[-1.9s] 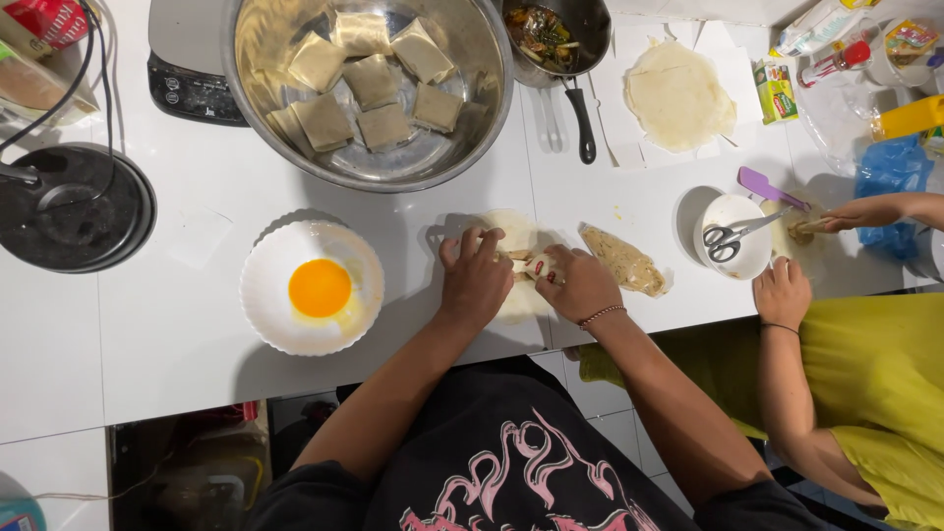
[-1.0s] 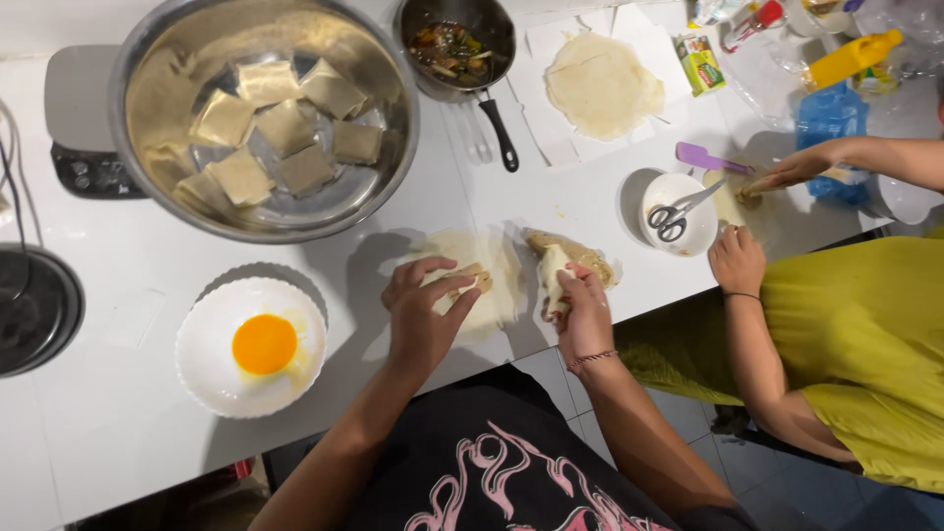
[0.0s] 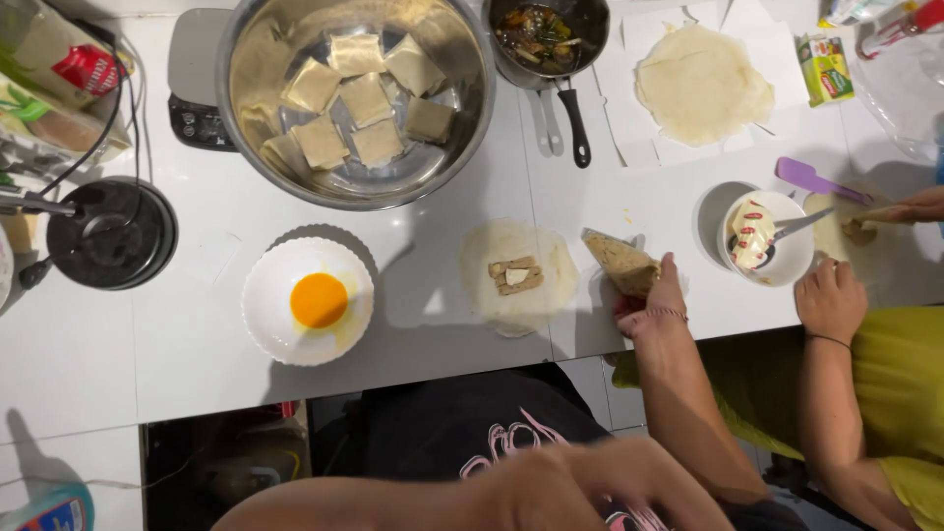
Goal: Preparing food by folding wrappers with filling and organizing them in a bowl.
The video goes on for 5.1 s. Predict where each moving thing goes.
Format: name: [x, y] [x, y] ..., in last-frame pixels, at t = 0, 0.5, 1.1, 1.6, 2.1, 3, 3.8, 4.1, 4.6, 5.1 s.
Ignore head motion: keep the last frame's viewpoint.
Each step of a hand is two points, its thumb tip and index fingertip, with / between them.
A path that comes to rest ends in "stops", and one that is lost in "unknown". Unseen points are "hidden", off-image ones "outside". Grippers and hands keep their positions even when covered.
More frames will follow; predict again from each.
piping bag of brown filling: [624, 264] [623, 261] [586, 263] [554, 266] [548, 266] [563, 263] [588, 259] [597, 262] [553, 275] [565, 273]
left hand: outside [459, 317]/[461, 305] [477, 296]/[473, 261] [485, 304]/[472, 254] stops
right hand: [671, 249]/[641, 272] [665, 240]/[683, 258] [654, 225]/[630, 232] [609, 233]/[601, 247] [597, 235]/[591, 246] [617, 232]/[611, 243] [642, 226]/[636, 239] [657, 241]/[662, 260] [606, 244]/[595, 262] [624, 242]/[616, 259]

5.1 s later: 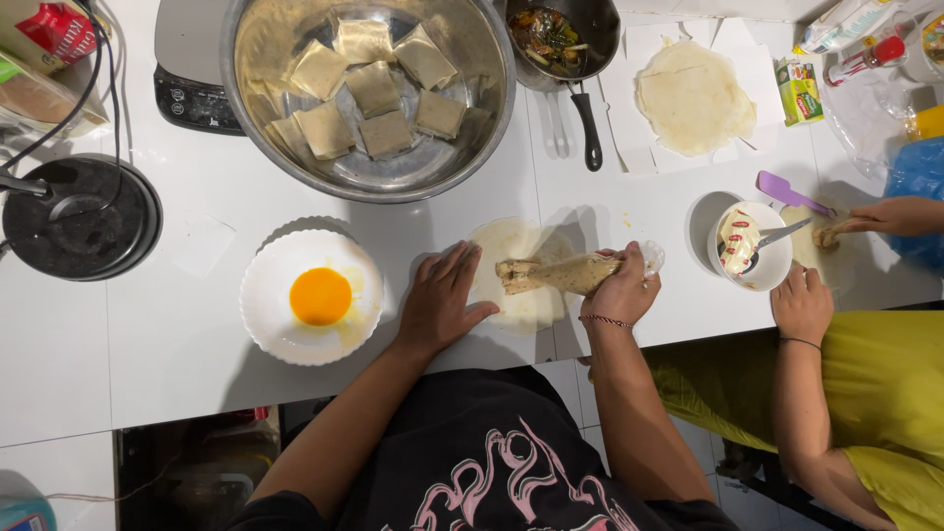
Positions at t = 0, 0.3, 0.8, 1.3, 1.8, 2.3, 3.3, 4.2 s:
piping bag of brown filling: [578, 273] [586, 273] [606, 274] [570, 244] [516, 240] [515, 238] [523, 248] [533, 257]
right hand: [637, 244]/[627, 260] [643, 247]/[635, 263] [667, 256]/[664, 268] [589, 195]/[579, 229] [500, 199]/[502, 220] [502, 207]/[503, 229] [511, 219]/[510, 241] [533, 227]/[526, 250]

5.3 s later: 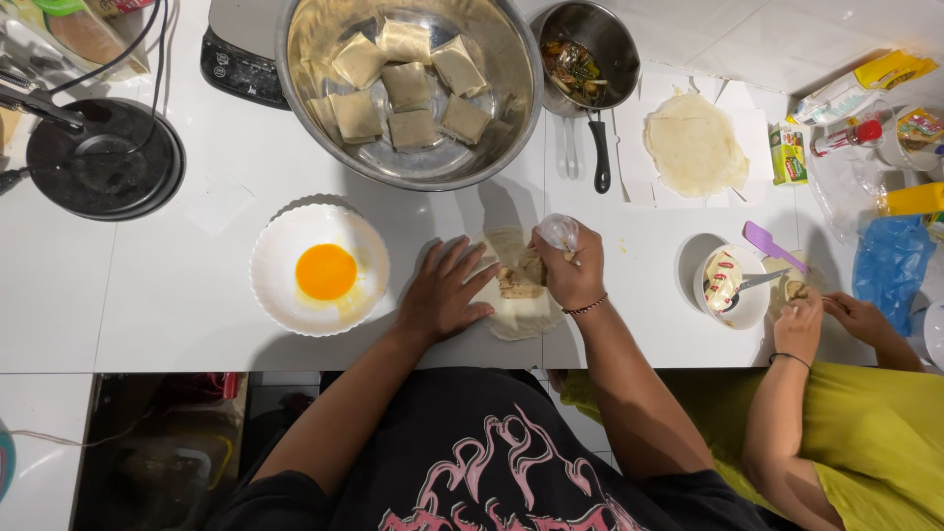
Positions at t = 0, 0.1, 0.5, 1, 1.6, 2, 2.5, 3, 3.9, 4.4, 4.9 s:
piping bag of brown filling: [538, 258] [542, 257] [625, 279] [652, 288] [659, 297] stops
left hand: [493, 310]/[496, 263] [493, 310]/[495, 261] [497, 308]/[489, 254] [500, 301]/[488, 248] [493, 247]/[487, 223] [495, 245]/[500, 232] [512, 280]/[512, 288] [509, 294]/[501, 299] [523, 351]/[533, 288] [499, 316]/[502, 289] [498, 338]/[492, 296]
right hand: [537, 230]/[534, 251] [552, 224]/[542, 243] [684, 274]/[656, 265] [713, 308]/[681, 317] [542, 247]/[537, 228] [540, 254]/[537, 238] [558, 284]/[553, 282] [556, 304]/[551, 301] [512, 341]/[545, 279] [315, 331]/[341, 256] [304, 326]/[329, 288]

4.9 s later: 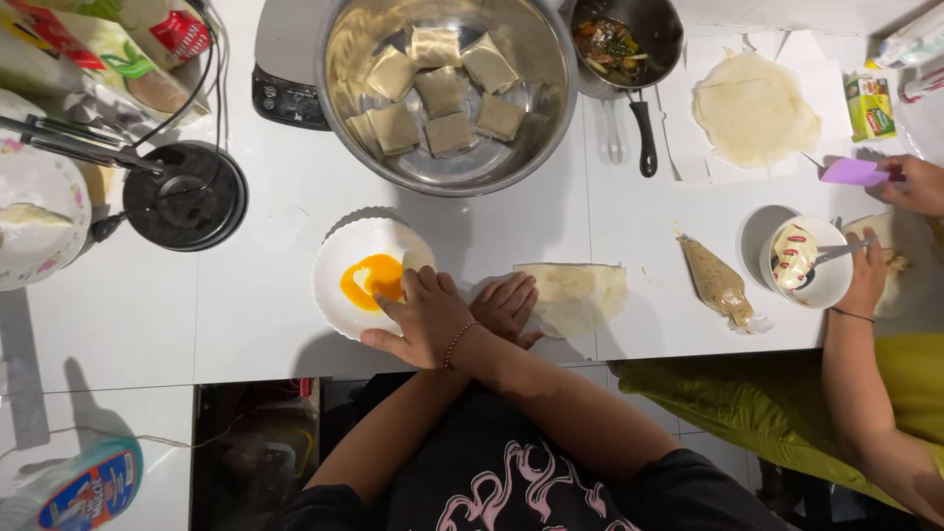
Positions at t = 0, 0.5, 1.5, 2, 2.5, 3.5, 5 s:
left hand: [547, 333]/[538, 291] [506, 291]/[524, 264] [514, 296]/[527, 274] [527, 299]/[526, 271] [517, 300]/[531, 282] [532, 293]/[543, 278] [571, 318]/[562, 310]
right hand: [360, 338]/[380, 298] [576, 293]/[548, 287] [530, 334]/[546, 298] [363, 341]/[367, 271] [518, 277]/[460, 280] [577, 316]/[612, 273] [578, 288]/[576, 275]

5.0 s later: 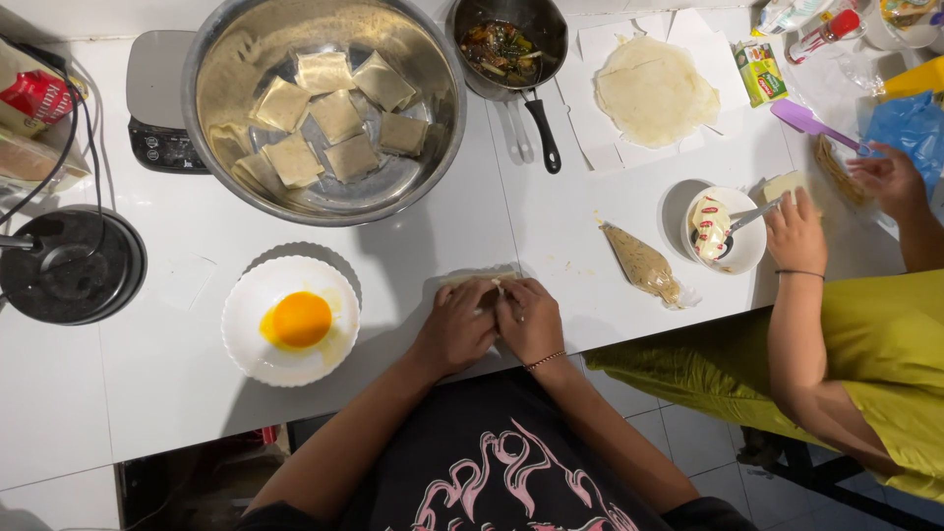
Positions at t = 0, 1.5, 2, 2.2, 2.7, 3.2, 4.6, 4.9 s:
thin pastry wrapper with filling: [490, 299] [509, 301] [511, 298] [510, 297] [512, 292] [508, 281] stops
left hand: [500, 327]/[491, 320] [461, 311]/[478, 303] [480, 310]/[481, 311] [477, 322]/[478, 309] [484, 307]/[485, 306] [487, 297]/[491, 285] [498, 316]/[494, 280] [501, 316]/[494, 279]
right hand: [502, 295]/[499, 283] [516, 338]/[516, 333] [517, 323]/[517, 317] [522, 315]/[521, 311] [515, 330]/[515, 299] [504, 299]/[507, 300] [299, 387]/[294, 317] [280, 384]/[304, 318]

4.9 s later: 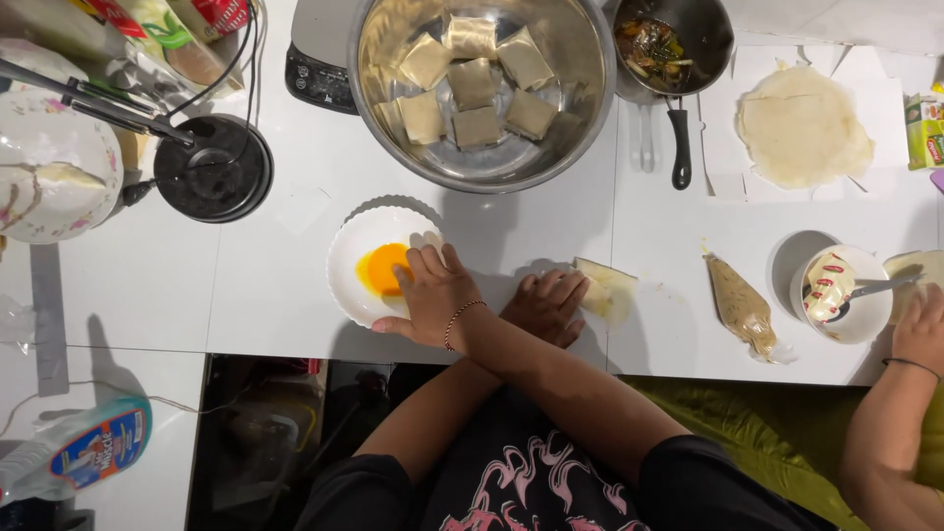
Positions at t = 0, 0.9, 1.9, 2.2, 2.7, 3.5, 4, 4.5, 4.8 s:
thin pastry wrapper with filling: [603, 289] [614, 288] [607, 290] [609, 287] [609, 289] [597, 283] [593, 287] [581, 281] [573, 282]
left hand: [583, 319]/[587, 281] [586, 313]/[603, 280] [592, 299]/[593, 280] [594, 295]/[599, 280] [598, 290]/[596, 278] [600, 281]/[587, 259] [589, 268]/[580, 256] [570, 268]/[568, 275] [593, 266]/[587, 279]
right hand: [371, 326]/[399, 270] [587, 344]/[631, 301] [618, 288]/[633, 285] [613, 293]/[621, 283] [626, 288]/[626, 283] [617, 287]/[596, 266] [613, 288]/[641, 270] [574, 279]/[618, 262] [574, 283]/[608, 254]

